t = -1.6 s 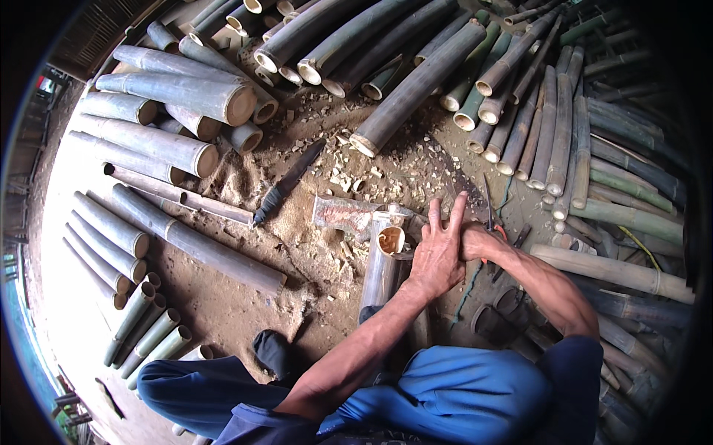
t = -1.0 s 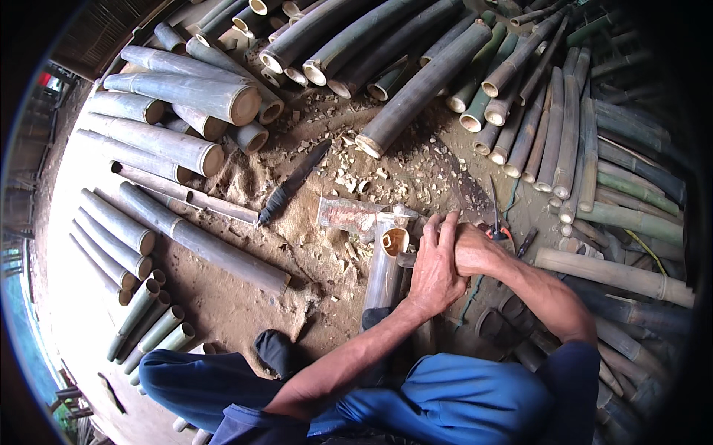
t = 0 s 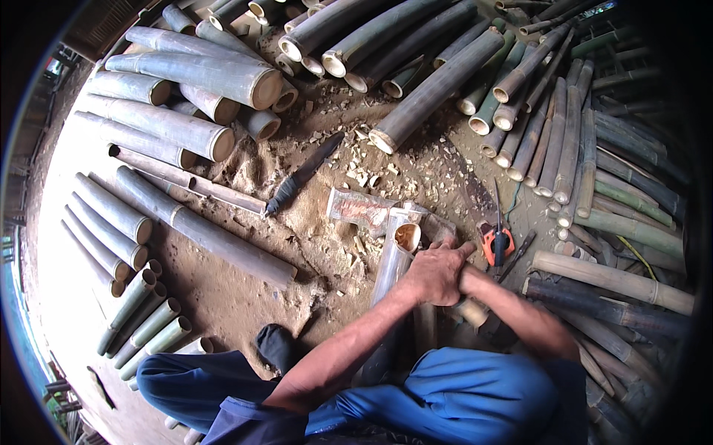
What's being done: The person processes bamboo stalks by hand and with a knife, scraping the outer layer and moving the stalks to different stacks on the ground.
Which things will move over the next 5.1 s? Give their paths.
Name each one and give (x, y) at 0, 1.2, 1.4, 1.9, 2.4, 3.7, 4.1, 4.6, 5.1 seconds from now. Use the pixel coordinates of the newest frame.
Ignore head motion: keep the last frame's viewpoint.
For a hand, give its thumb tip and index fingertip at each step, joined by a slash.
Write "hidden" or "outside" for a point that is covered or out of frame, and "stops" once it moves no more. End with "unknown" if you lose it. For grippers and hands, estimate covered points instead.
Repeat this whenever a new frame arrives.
curved knife with black-wrapped wooden handle: (443, 284) (380, 303) (396, 303) (375, 295) (346, 230) (397, 290) (361, 269) (392, 238) (382, 239)
left hand: (449, 292)/(470, 244) (360, 339)/(354, 296) (377, 335)/(366, 303) (344, 319)/(338, 299) (300, 254)/(313, 234) (404, 324)/(386, 312) (352, 306)/(338, 289) (373, 232)/(371, 235) (354, 239)/(350, 235)
right hand: (419, 274)/(417, 254) (398, 284)/(380, 291) (411, 287)/(402, 288) (386, 278)/(377, 278) (369, 238)/(358, 240) (398, 265)/(395, 280) (372, 249)/(365, 256) (404, 232)/(393, 230) (398, 231)/(386, 233)

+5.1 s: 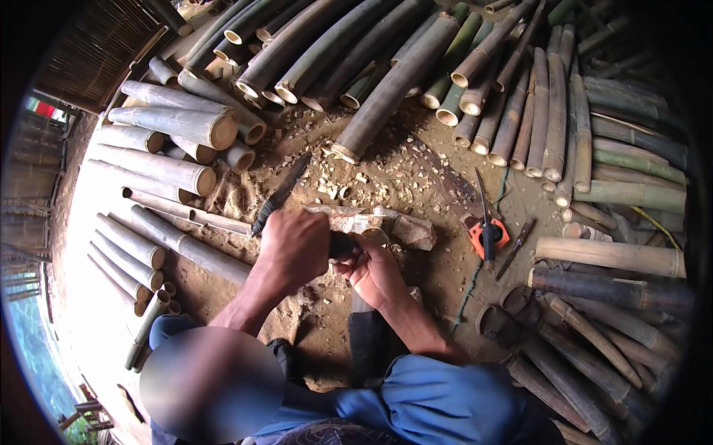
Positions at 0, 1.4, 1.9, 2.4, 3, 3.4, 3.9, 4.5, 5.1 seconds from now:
curved knife with black-wrapped wooden handle: (343, 245) (420, 258) (412, 209) (405, 233) (400, 232) (395, 212) (416, 284) (409, 291) (343, 289)
left hand: (313, 246)/(310, 244) (429, 281)/(463, 254) (420, 222)/(403, 167) (425, 245)/(456, 200) (420, 251)/(454, 204) (400, 226)/(366, 172) (426, 302)/(454, 252) (413, 304)/(439, 266) (308, 300)/(308, 285)
right hand: (361, 236)/(350, 239) (432, 258)/(439, 252) (405, 216)/(408, 208) (428, 232)/(438, 219) (430, 232)/(438, 224) (390, 219)/(393, 213) (395, 282)/(399, 281) (384, 280)/(389, 281) (359, 272)/(343, 277)

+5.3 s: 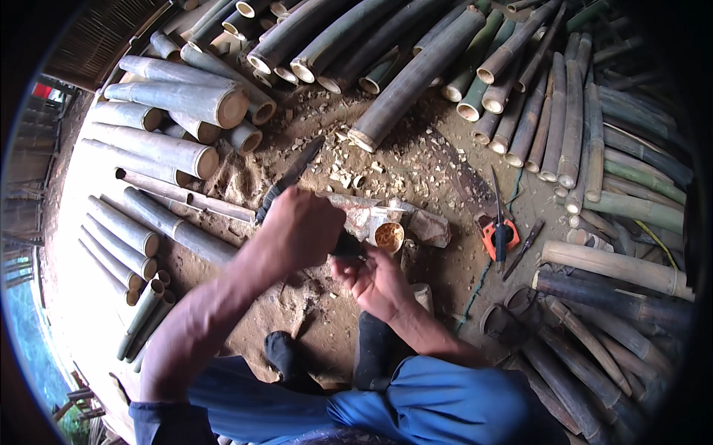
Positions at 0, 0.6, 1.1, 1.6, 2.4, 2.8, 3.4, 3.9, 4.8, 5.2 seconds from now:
curved knife with black-wrapped wooden handle: (348, 245) (384, 295) (351, 276) (378, 261) (429, 230) (422, 248) (409, 225) (337, 198) (385, 246) (387, 275)
left hand: (318, 240)/(316, 235) (384, 328)/(365, 320) (333, 301)/(320, 285) (358, 247)/(352, 248) (443, 259)/(480, 217) (440, 276)/(473, 253) (445, 253)/(476, 206) (419, 217)/(408, 156) (457, 261)/(451, 192) (432, 293)/(461, 220)
right hand: (368, 241)/(348, 246) (381, 267)/(380, 285) (357, 246)/(351, 257) (376, 230)/(353, 227) (441, 242)/(445, 228) (435, 254)/(443, 245) (444, 234)/(450, 224) (408, 206)/(411, 197) (441, 247)/(433, 225) (418, 283)/(417, 239)

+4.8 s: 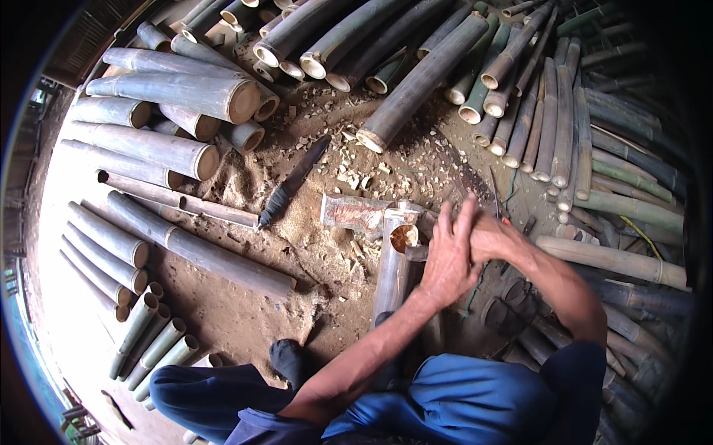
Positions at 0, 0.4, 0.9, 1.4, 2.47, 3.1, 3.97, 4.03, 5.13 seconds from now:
curved knife with black-wrapped wooden handle: (437, 251) (428, 277) (387, 325) (453, 299) (475, 378) (475, 378) (475, 378) (475, 378) (439, 298)
long gray bamboo pole with a middle node: (196, 248) (196, 248) (196, 248) (197, 247) (476, 225) (569, 267) (555, 301) (558, 300) (241, 229)
left hand: (469, 259)/(467, 196) (447, 291)/(473, 221) (426, 283)/(446, 221) (212, 239)/(197, 251) (482, 257)/(452, 173) (539, 306)/(566, 228) (508, 324)/(548, 258) (512, 321)/(550, 253) (383, 311)/(361, 260)
right hand: (450, 246)/(442, 226) (428, 282)/(424, 239) (416, 261)/(398, 263) (442, 266)/(452, 261) (425, 273)/(443, 240) (411, 257)/(413, 218) (412, 257)/(411, 222) (411, 258)/(411, 224) (435, 294)/(437, 265)

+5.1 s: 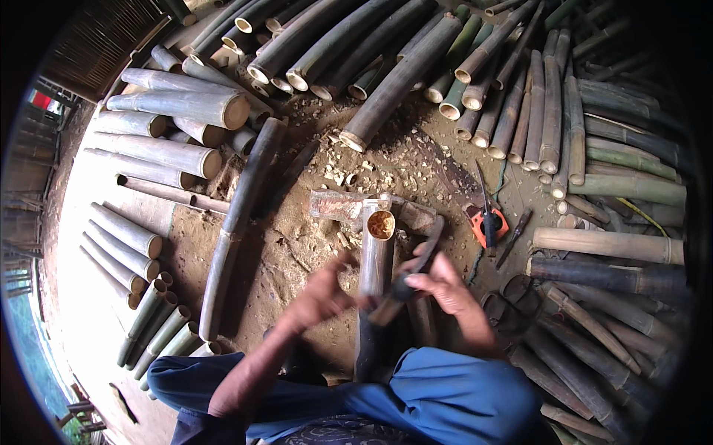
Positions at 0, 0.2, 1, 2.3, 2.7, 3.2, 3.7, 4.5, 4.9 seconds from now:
curved knife with black-wrapped wooden handle: (410, 278) (364, 278) (362, 244) (338, 257) (342, 256) (338, 242) (341, 235) (346, 243) (341, 241)
left hand: (360, 294)/(341, 246) (349, 315)/(337, 287) (322, 275)/(321, 262) (330, 294)/(322, 283) (321, 285)/(316, 277) (313, 270)/(310, 264) (313, 264)/(308, 259) (325, 284)/(316, 276) (320, 268)/(314, 262)
right hand: (413, 278)/(418, 253) (378, 268)/(370, 266) (369, 249)/(352, 255) (351, 238)/(350, 242) (354, 239)/(348, 242) (359, 236)/(350, 236) (365, 234)/(355, 233) (355, 232)/(348, 236) (364, 232)/(355, 233)

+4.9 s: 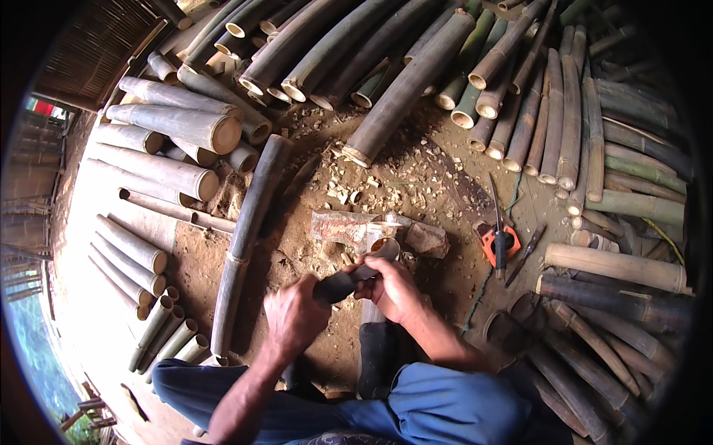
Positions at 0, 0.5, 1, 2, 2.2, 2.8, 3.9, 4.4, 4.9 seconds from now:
curved knife with black-wrapped wooden handle: (349, 280) (358, 256) (361, 265) (393, 310) (437, 286) (445, 244) (432, 251) (422, 220) (428, 237)
left hand: (329, 296)/(323, 289) (321, 255)/(323, 251) (325, 272)/(320, 268) (371, 351)/(369, 337) (435, 328)/(481, 300) (445, 247)/(469, 199) (450, 268)/(483, 218) (425, 241)/(410, 184) (431, 246)/(446, 184)
right hand: (377, 257)/(368, 258) (380, 254)/(369, 251) (382, 247)/(371, 246) (399, 298)/(386, 290) (425, 290)/(428, 267) (444, 237)/(448, 223) (453, 247)/(456, 229) (420, 222)/(420, 221) (433, 229)/(434, 216)

